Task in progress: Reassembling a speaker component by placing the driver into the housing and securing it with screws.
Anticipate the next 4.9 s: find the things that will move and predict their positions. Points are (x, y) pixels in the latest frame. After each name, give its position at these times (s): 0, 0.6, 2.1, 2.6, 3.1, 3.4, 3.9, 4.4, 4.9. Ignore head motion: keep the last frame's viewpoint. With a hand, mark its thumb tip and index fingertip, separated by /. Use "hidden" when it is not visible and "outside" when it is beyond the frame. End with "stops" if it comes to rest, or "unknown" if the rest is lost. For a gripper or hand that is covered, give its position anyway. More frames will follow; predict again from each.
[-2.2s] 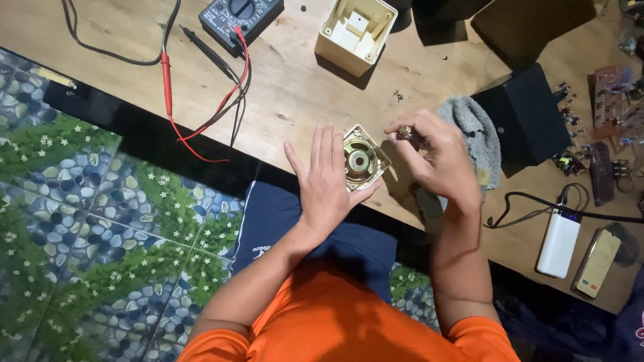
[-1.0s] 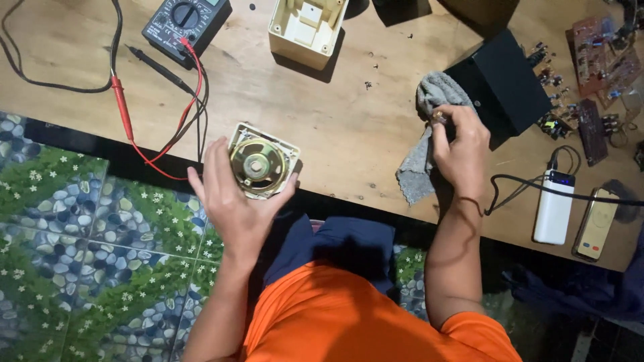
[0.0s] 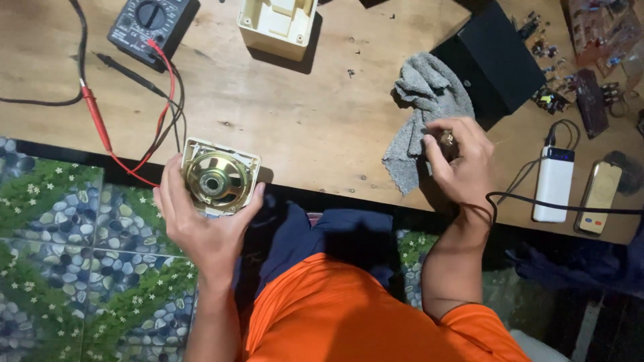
speaker driver in cream square frame: (217, 180) (218, 180) (178, 191) (96, 208) (179, 200) (237, 179) (313, 141) (321, 139) (311, 140)
clear-handled screwdriver: (447, 140) (456, 141) hidden (563, 115) (452, 150) (436, 164) (415, 145) (407, 137) (406, 134)
gray cloth rag: (425, 111) (428, 110) hidden (529, 67) stops
left hand: (261, 179)/(186, 159) (263, 181)/(188, 158) (229, 184)/(138, 160) (166, 199)/(47, 190) (227, 194)/(140, 170) (272, 184)/(201, 149) (340, 156)/(285, 116) (343, 156)/(296, 114) (326, 183)/(263, 127)
right hand: (426, 137)/(426, 129) (433, 133)/(439, 129) unknown

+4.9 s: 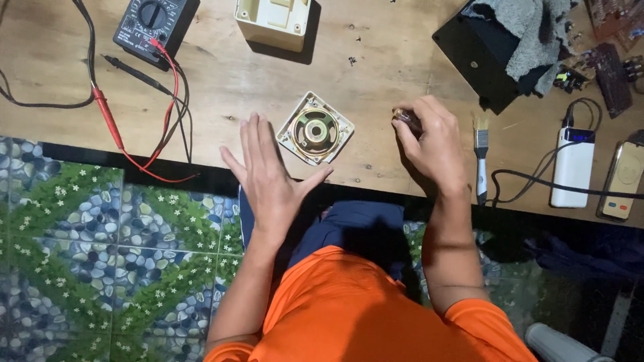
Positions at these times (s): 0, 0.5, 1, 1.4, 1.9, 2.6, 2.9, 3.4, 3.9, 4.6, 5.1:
speaker driver in cream square frame: (315, 130) (315, 130) (315, 130) (315, 130) (313, 125) (318, 122) (318, 122) (318, 122) (318, 122) (358, 92) (321, 129)
clear-handled screwdriver: (409, 120) (407, 119) (407, 123) (416, 126) (416, 126) (426, 124) (419, 120) stops
left hand: (331, 172)/(266, 118) (307, 184)/(264, 144) (283, 192)/(263, 167) (267, 187)/(258, 177) (259, 176)/(249, 167) (273, 192)/(273, 196) (273, 193)/(273, 196) (259, 193)/(262, 198) (239, 192)/(241, 195) (223, 191)/(225, 197) (224, 185)/(229, 198)
right hand: (395, 123)/(396, 110) (401, 126)/(397, 110) (397, 131)/(398, 116) (350, 155)/(354, 129) (320, 157)/(335, 114) (427, 133)/(430, 123) (536, 111)/(554, 92) (517, 74)/(537, 58) (380, 135)/(389, 106) (368, 130)/(384, 99) (335, 151)/(346, 131)

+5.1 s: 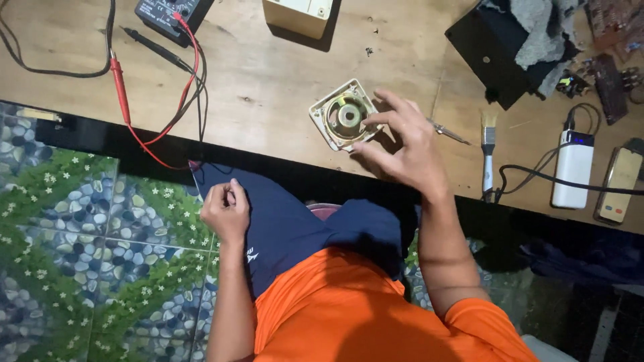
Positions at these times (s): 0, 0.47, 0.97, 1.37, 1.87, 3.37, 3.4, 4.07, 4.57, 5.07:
speaker driver in cream square frame: (346, 117) (332, 109) (332, 109) (332, 109) (333, 105) (352, 113) stops
cream plastic housing box: (298, 14) outside (256, 2) (225, 15) (215, 24) stops
left hand: (232, 179)/(236, 192) (226, 177)/(231, 186) (224, 176)/(229, 184) (224, 175)/(230, 186) (233, 184)/(238, 195) (373, 141)/(327, 84) (370, 141)/(328, 85) (374, 159)/(325, 85) (372, 156)/(331, 95) (372, 153)/(331, 94)
right hand: (352, 143)/(366, 122) (303, 21)/outside unknown

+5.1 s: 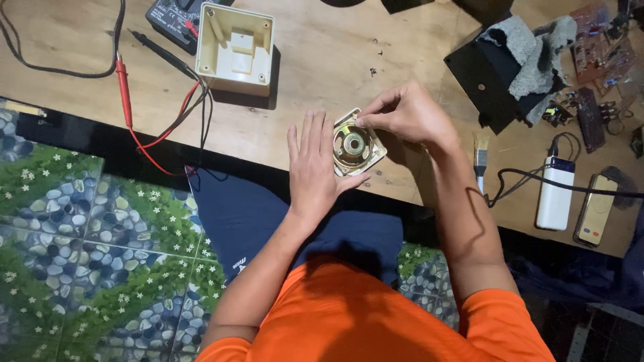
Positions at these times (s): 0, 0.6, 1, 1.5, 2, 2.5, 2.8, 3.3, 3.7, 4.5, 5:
left hand: (367, 177)/(332, 120) (366, 176)/(350, 120) (367, 176)/(348, 122) (365, 178)/(348, 122) (367, 175)/(347, 122) (367, 176)/(345, 122) (367, 176)/(344, 126) (369, 182)/(342, 119) stops

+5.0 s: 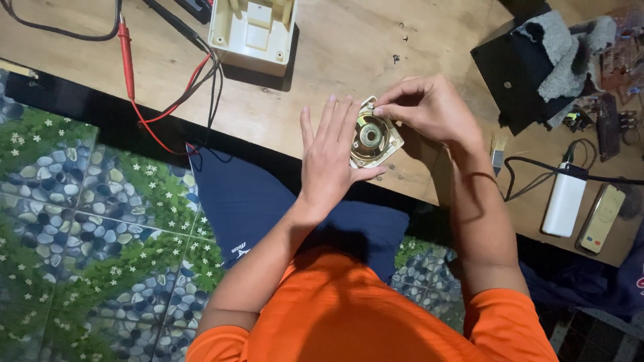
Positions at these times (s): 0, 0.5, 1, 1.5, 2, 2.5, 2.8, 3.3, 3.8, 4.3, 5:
clear-handled screwdriver: hidden hidden hidden (447, 144) (447, 144) (447, 144) (447, 144) (447, 144) hidden hidden (452, 126)
left hand: (382, 172)/(357, 102) (381, 170)/(356, 102) (381, 166)/(356, 102) (381, 167)/(354, 101) (381, 167)/(355, 100) (382, 166)/(355, 101) (381, 168)/(372, 104) (380, 168)/(366, 106) (379, 168)/(367, 108) stops
right hand: (380, 120)/(378, 108) (381, 114)/(382, 107) (379, 114)/(380, 111) (379, 113)/(379, 108) (389, 113)/(378, 104) (383, 111)/(380, 103) (379, 108)/(382, 101) (376, 110)/(380, 106) (376, 109)/(379, 107) (412, 129)/(414, 106) (447, 132)/(454, 100)

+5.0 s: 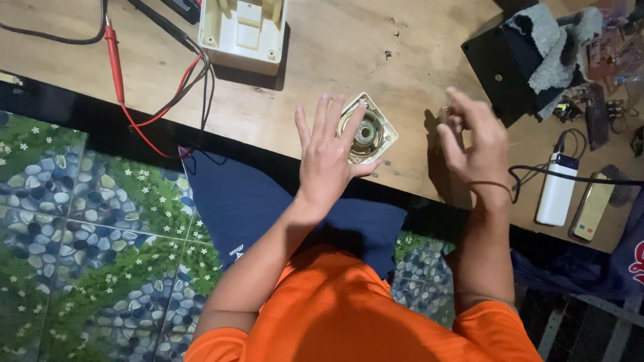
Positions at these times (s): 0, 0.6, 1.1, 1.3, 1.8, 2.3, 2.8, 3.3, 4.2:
clear-handled screwdriver: (449, 119) (448, 98) (422, 97) (419, 96) (414, 93) (410, 92) (398, 93) (394, 97) (395, 99)
left hand: (376, 164)/(363, 107) (377, 163)/(363, 106) (377, 164)/(362, 105) (377, 163)/(362, 105) (377, 163)/(363, 106) (376, 159)/(361, 105) (374, 162)/(355, 101) (374, 164)/(345, 98) (368, 167)/(343, 100)
right hand: (443, 125)/(450, 92) (439, 100)/(492, 64) (413, 99)/(469, 68) (410, 97)/(467, 67) (407, 96)/(460, 66) (399, 97)/(445, 69) (385, 94)/(413, 70) (380, 91)/(400, 91) (396, 115)/(397, 93)

